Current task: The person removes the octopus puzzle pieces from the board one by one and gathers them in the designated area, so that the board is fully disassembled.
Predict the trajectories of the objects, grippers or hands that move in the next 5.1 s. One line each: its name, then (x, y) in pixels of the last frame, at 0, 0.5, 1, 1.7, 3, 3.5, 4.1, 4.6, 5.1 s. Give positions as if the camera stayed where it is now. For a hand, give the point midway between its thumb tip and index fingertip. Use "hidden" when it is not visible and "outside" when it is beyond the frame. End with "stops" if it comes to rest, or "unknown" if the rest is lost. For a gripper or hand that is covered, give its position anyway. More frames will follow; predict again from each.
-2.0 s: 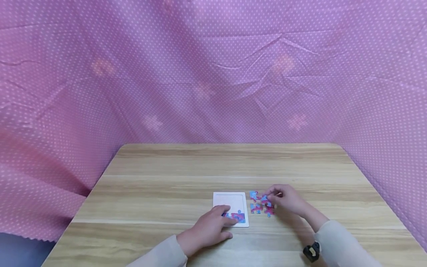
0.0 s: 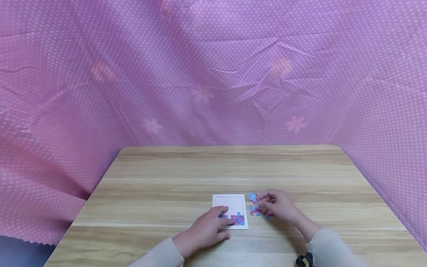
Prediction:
mostly blue corner puzzle piece: hidden (219, 219) (219, 219) (218, 219) (241, 217) (255, 223) (255, 227) stops
left hand: (230, 228) (218, 215) (212, 213) stops
right hand: (255, 201) (233, 205) (218, 214) (216, 216) (240, 208) (252, 216) (250, 216) (232, 214) (227, 216)

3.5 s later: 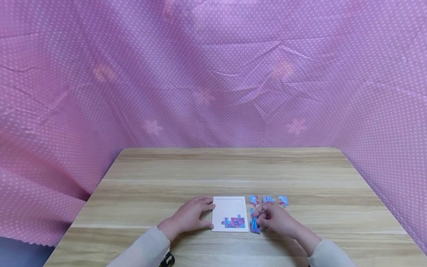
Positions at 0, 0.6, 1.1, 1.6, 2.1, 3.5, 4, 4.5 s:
blue and purple edge puzzle piece: (230, 222) (230, 222) (230, 222) (230, 222) (229, 222) (264, 228) (270, 232) (272, 234)
right hand: (252, 219) (250, 219) (232, 216) (227, 219) (226, 220) (262, 222) (268, 228) (261, 220)

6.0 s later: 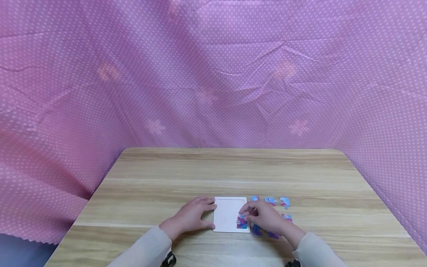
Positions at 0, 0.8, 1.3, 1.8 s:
magenta and blue corner puzzle piece: (242, 222) (273, 227) (286, 235) (289, 236)
right hand: (239, 216) (268, 220) (282, 228) (284, 228)

